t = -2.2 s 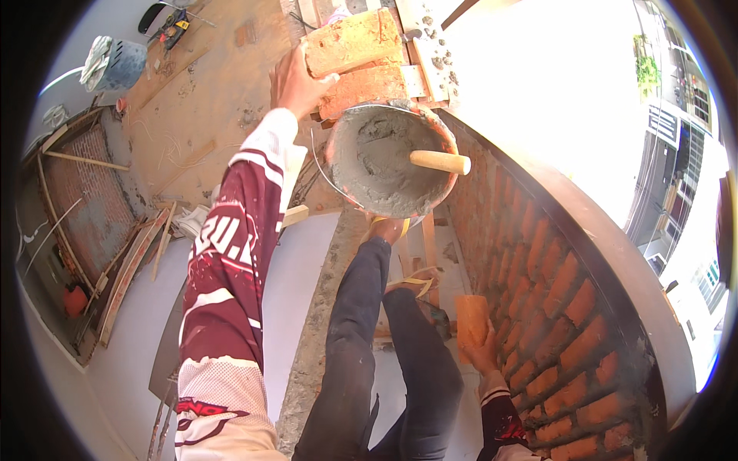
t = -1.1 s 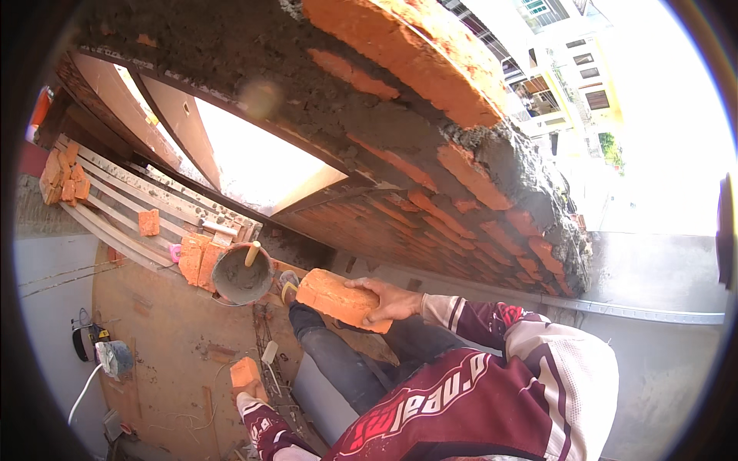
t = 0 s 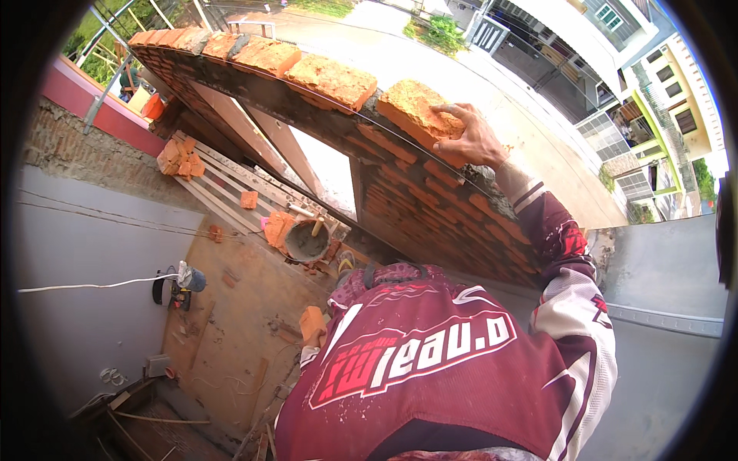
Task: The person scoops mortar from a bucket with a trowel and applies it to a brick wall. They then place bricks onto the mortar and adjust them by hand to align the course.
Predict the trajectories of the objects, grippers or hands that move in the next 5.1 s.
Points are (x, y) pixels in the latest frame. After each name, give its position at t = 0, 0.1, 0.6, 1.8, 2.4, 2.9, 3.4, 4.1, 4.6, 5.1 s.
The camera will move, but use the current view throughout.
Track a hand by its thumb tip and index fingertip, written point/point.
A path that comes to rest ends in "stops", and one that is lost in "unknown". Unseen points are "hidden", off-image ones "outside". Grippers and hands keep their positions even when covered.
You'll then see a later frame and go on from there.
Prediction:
orange clay brick: (312, 324) (313, 323) (317, 333) (288, 287) (406, 216) (528, 172) (502, 173) stops
left hand: (327, 315)/(318, 317) (327, 314)/(318, 316) (327, 318)/(321, 319) (289, 294)/(289, 295) (406, 246)/(409, 212) (458, 242)/(453, 222) (296, 335)/(292, 340) (304, 305)/(300, 306) (306, 293)/(303, 293) (311, 292)/(311, 295)
right hand: (439, 148)/(437, 110) (435, 150)/(431, 111) (434, 151)/(427, 113) (432, 130)/(431, 105) (441, 254)/(436, 183) (530, 198)/(531, 141) (502, 197)/(493, 149) (501, 204)/(496, 153) (510, 175)/(505, 150) (509, 174)/(503, 152)

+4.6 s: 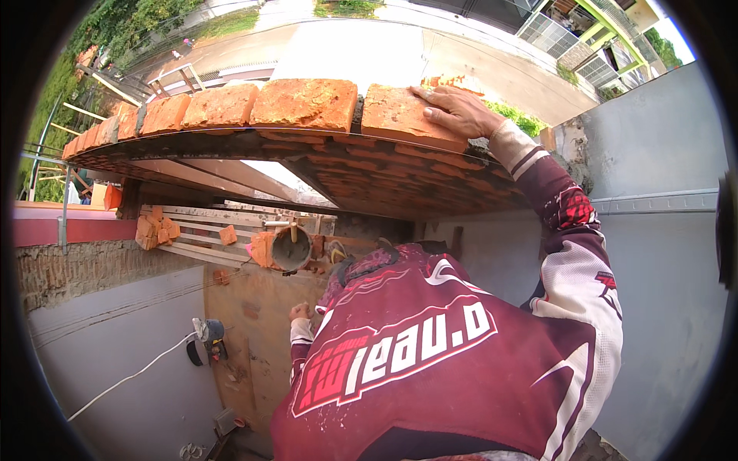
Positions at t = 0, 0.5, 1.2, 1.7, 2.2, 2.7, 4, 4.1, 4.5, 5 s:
left hand: (306, 300)/(304, 301) (310, 297)/(311, 300) (310, 299)/(310, 302) (310, 289)/(308, 291) (317, 298)/(317, 301) (313, 292)/(312, 295) (377, 169)/(352, 142) (374, 164)/(348, 139) stops
right hand: (426, 111)/(414, 87) (426, 109)/(414, 89) (420, 110)/(407, 86) (411, 89)/(401, 58) (388, 96)/(387, 66) (387, 101)/(387, 74) (451, 125)/(448, 106) (450, 125)/(448, 107) (371, 74)/(366, 42) (345, 96)/(333, 69)

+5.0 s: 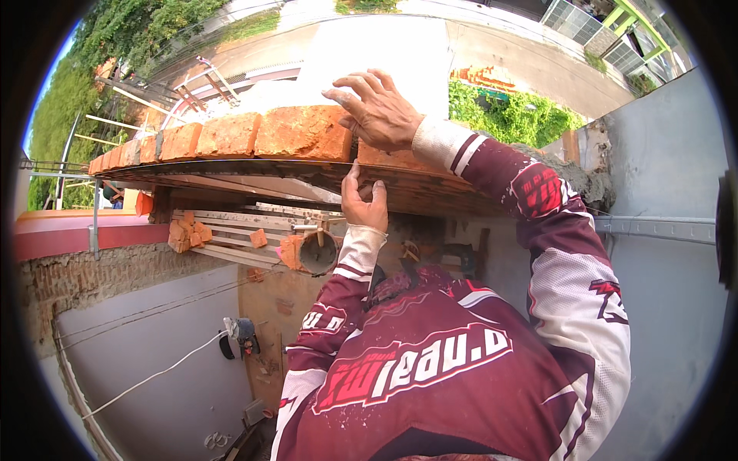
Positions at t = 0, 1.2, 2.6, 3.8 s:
left hand: (380, 183)/(359, 161) (345, 300)/(339, 299) (338, 297)/(341, 306) (226, 151)/(231, 154)
right hand: (342, 122)/(326, 96) (286, 114)/(285, 91) (386, 269)/(388, 257) (450, 268)/(452, 270)

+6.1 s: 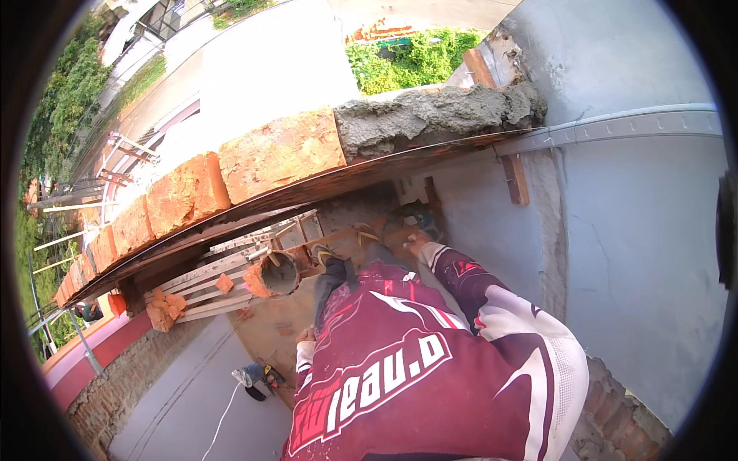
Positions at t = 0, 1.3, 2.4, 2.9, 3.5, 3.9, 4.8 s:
left hand: (314, 321)/(315, 323) (408, 74)/(398, 77) (395, 82)/(392, 88) (345, 188)/(339, 163) (342, 311)/(343, 314) (297, 289)/(300, 293) (274, 284)/(281, 282)
right hand: (402, 245)/(408, 238) (488, 139)/(487, 139) (486, 136)/(483, 136) (428, 223)/(430, 223) (388, 212)/(389, 204) (360, 221)/(362, 215) (400, 203)/(407, 200)

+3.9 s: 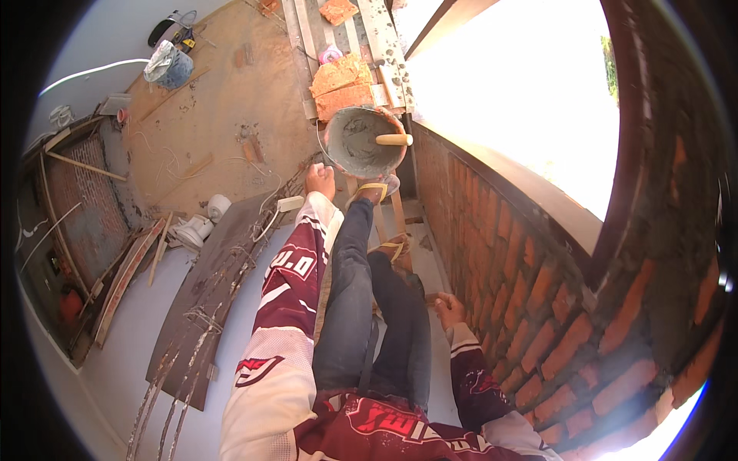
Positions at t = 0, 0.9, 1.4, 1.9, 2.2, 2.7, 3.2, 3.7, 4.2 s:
orange clay brick: (345, 100) (346, 98) (341, 79) (433, 200) (445, 282) (439, 344) (443, 350) (433, 391) outside
rough orange clay brick: (341, 76) (341, 76) (341, 76) (341, 76) (343, 75) (335, 75) (286, 156) (339, 170) (436, 200)
left hand: (329, 167)/(320, 166) (329, 105)/(328, 111) (357, 91)/(334, 87) (426, 211)/(416, 188) (362, 86)/(349, 61) (334, 90)/(325, 58) (298, 178)/(269, 140) (310, 211)/(324, 155) (402, 220)/(461, 159)
right hand: (438, 302)/(439, 295) (442, 328)/(442, 328) (424, 222)/(424, 217) (463, 216)/(446, 206) (443, 287)/(449, 280) (426, 345)/(452, 332) (435, 325)/(460, 317) (434, 358)/(437, 356) (422, 442)/(429, 430)

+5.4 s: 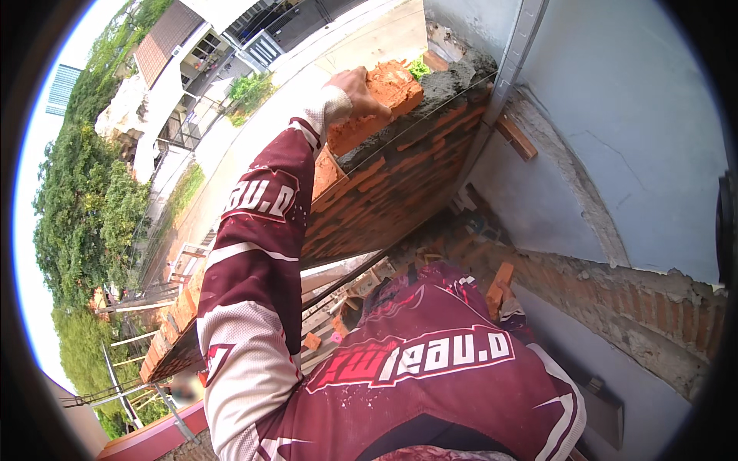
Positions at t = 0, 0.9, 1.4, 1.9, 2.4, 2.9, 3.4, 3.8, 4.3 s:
orange clay brick: (499, 289) (498, 279) (494, 210) (454, 190) (453, 134) (360, 74) (372, 67) (368, 71) (388, 61)
rough orange clay brick: (376, 104) (383, 120) (381, 121) (384, 117) (379, 113) (386, 122) stops
left hand: (383, 116)/(362, 86) (397, 135)/(371, 103) (395, 117)/(369, 91) (426, 153)/(444, 158) (400, 123)/(375, 110) (368, 125)/(353, 128) (369, 125)/(354, 130) (370, 127)/(355, 132) (392, 137)/(359, 112)
right hand: (499, 280)/(499, 281) (494, 276)/(498, 275) (501, 221)/(494, 201) (497, 199)/(456, 182) (465, 142)/(464, 111) (375, 87)/(356, 44) (387, 82)/(369, 42) (389, 83)/(364, 47) (400, 79)/(390, 26)

